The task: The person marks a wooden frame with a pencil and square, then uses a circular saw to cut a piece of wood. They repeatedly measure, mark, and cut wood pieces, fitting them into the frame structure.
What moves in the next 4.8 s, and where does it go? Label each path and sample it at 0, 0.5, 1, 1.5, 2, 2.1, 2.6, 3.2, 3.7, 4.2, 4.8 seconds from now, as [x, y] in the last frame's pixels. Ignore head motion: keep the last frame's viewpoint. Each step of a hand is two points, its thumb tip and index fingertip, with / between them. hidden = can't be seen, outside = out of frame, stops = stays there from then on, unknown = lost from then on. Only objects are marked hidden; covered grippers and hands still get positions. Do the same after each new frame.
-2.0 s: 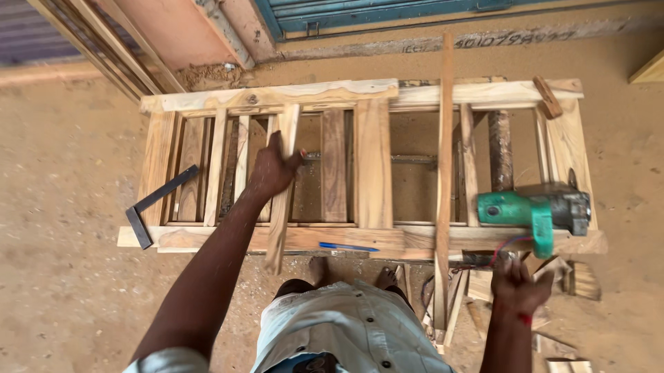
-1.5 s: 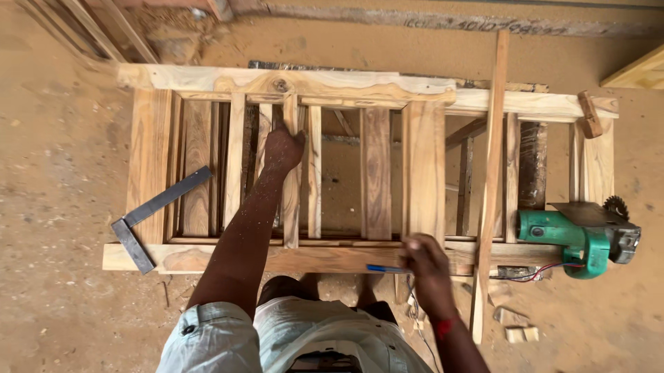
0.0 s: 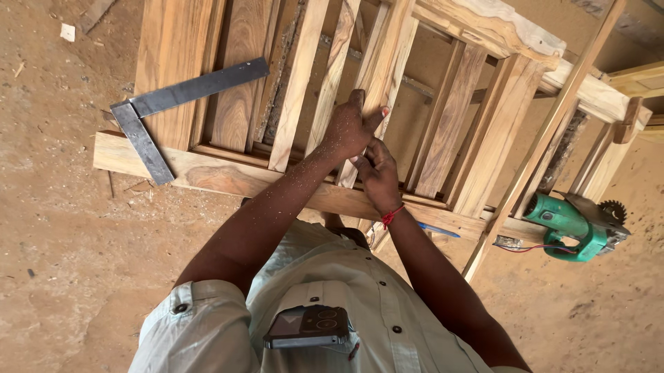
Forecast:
short wooden slat: [376, 88] [380, 80] [369, 83] [361, 94] [353, 99] [358, 97] [371, 83] [378, 77] [378, 75] [371, 76] [449, 142]
left hand: [385, 112]/[362, 98] [383, 106]/[364, 98] [374, 103]/[358, 95] [372, 103]/[354, 103] [366, 93]/[351, 97] [364, 97]/[355, 108] [373, 114]/[350, 105] [368, 152]/[347, 133] [369, 141]/[353, 136] [366, 145]/[353, 133] [460, 169]/[521, 140]
right hand: [353, 156]/[355, 139] [357, 157]/[358, 148] outside outside outside outside [365, 55]/[396, 38] [371, 50]/[401, 35] [372, 41]/[385, 25] [364, 44]/[392, 32] [496, 71]/[461, 73]

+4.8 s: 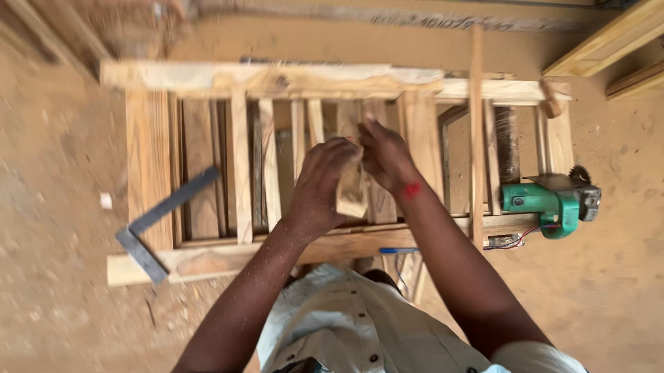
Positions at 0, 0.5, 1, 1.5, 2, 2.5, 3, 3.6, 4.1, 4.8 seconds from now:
short wooden slat: [351, 174] [454, 185] [471, 208] [463, 216] [450, 206] [455, 199] [460, 193] [458, 193] [444, 188] [450, 195]
green circular saw: [552, 202] [552, 202] [521, 209] [571, 217] [583, 269] [547, 280] [543, 283] [544, 283] [539, 284] [533, 281]
left hand: [349, 188]/[360, 152] [470, 201]/[456, 169] [489, 211]/[470, 190] [476, 221]/[466, 190] [460, 213]/[456, 183] [450, 226]/[467, 192] [449, 226]/[462, 196] [450, 225]/[458, 201] [440, 227]/[442, 197] [446, 231]/[453, 213]
right hand: [372, 116]/[357, 126] [576, 261]/[558, 257] [527, 225]/[515, 215] [573, 226]/[569, 227] [603, 280]/[590, 266] [576, 289]/[562, 274] [569, 291]/[556, 284] [570, 293]/[555, 281] [565, 293]/[549, 282] [560, 290]/[543, 279]

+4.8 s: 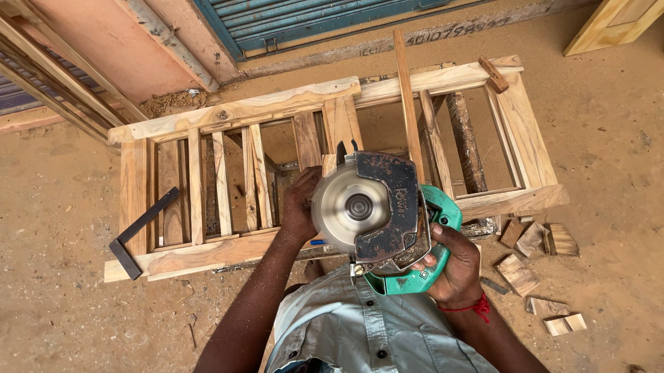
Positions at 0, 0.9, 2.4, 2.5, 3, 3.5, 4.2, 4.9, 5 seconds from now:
short wooden slat: [329, 166] [332, 169] [269, 171] [273, 172] [286, 174] [290, 184] [282, 186] [251, 193] [244, 192]
green circular saw: [385, 219] [381, 216] [531, 142] [524, 143] [507, 149] [503, 145] [495, 145] stops
left hand: [342, 201]/[337, 180] [344, 201]/[338, 180] [278, 182]/[265, 174] [282, 184]/[269, 176] [293, 187]/[281, 171] [298, 195]/[284, 170] [292, 200]/[274, 172] [260, 194]/[245, 181] [252, 194]/[239, 178]
right hand: [436, 228]/[414, 220] [439, 226]/[415, 214] [520, 177]/[516, 178] [514, 178]/[510, 178] [501, 183]/[493, 183] [513, 184]/[495, 178] [520, 189]/[493, 187] [479, 223]/[477, 222] [480, 219]/[478, 217]

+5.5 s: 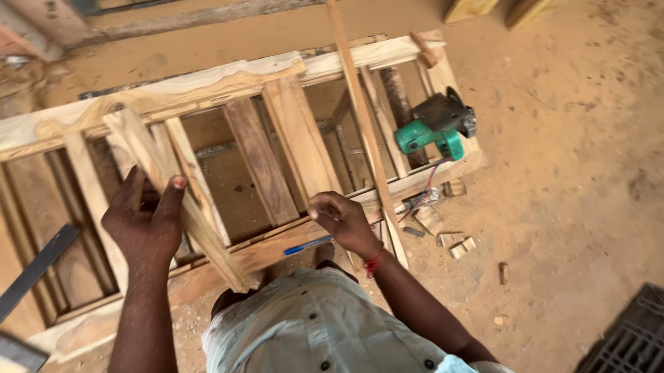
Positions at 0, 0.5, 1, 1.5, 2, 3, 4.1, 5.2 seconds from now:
short wooden slat: [178, 199] [141, 256] [150, 268] [182, 230] [183, 209] [175, 195] [177, 197] [160, 199]
green circular saw: [438, 126] [408, 117] [419, 112] stops
left hand: [178, 182]/[146, 169] [134, 237]/[127, 241] [137, 246]/[129, 250] [178, 206]/[164, 215] [186, 174]/[166, 181] [186, 192]/[188, 195] [216, 253]/[210, 252] [213, 261]/[211, 265]
right hand: [322, 215]/[319, 206] [413, 139]/[430, 128] [427, 153]/[439, 148] [298, 230]/[292, 219] [206, 254]/[209, 213] [203, 233]/[207, 202] [197, 218]/[212, 196] [191, 250]/[195, 245]

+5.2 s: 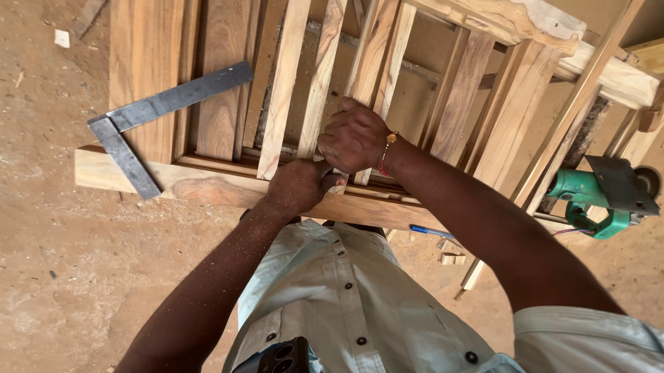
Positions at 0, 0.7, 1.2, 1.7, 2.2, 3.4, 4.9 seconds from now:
short wooden slat: [363, 88] [362, 88] [363, 88] [364, 95] [376, 90] [386, 115] [386, 115]
long wooden strip: [555, 140] [555, 140] [555, 140] [555, 140] [555, 140] [555, 140] [545, 163]
blue pen: [432, 231] [432, 231] [432, 231] [432, 231] [432, 231] [432, 231] [483, 253]
left hand: [342, 180]/[327, 176] [343, 183]/[324, 181] [339, 182]/[325, 178] [332, 170]/[325, 170] [317, 172]/[316, 157] [314, 172]/[322, 160] [464, 241]/[477, 232]
right hand: [329, 152]/[339, 152] [329, 150]/[340, 152] [326, 148]/[338, 149] [323, 145]/[330, 143] [325, 143]/[331, 146] [391, 176]/[392, 173] [474, 277]/[470, 266]

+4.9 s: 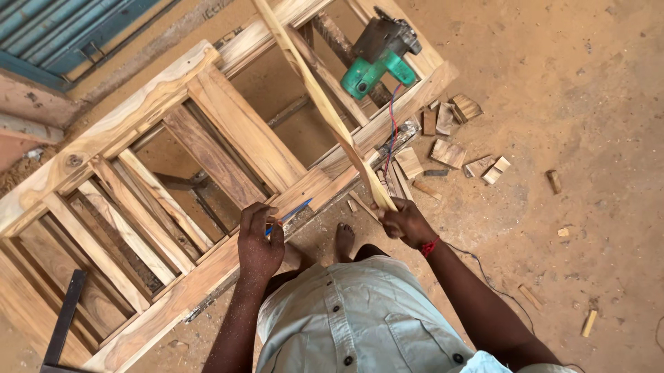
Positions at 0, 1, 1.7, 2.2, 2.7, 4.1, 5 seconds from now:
long wooden strip: [324, 104] [130, 145] [271, 213] [260, 242] [261, 253] [278, 221] [292, 237]
blue pen: [289, 216] [302, 225] stops
left hand: [277, 222]/[274, 209] [246, 214]/[232, 198] [212, 306]/[199, 293] [185, 318]/[168, 300] [186, 318]/[167, 304] [254, 207]/[257, 204] [243, 210]/[251, 205]
right hand: [380, 215]/[373, 210] [370, 242]/[362, 230] [344, 154]/[335, 136] [333, 196]/[326, 174] [325, 200]/[328, 196] [364, 324]/[356, 309] [376, 336]/[385, 309]

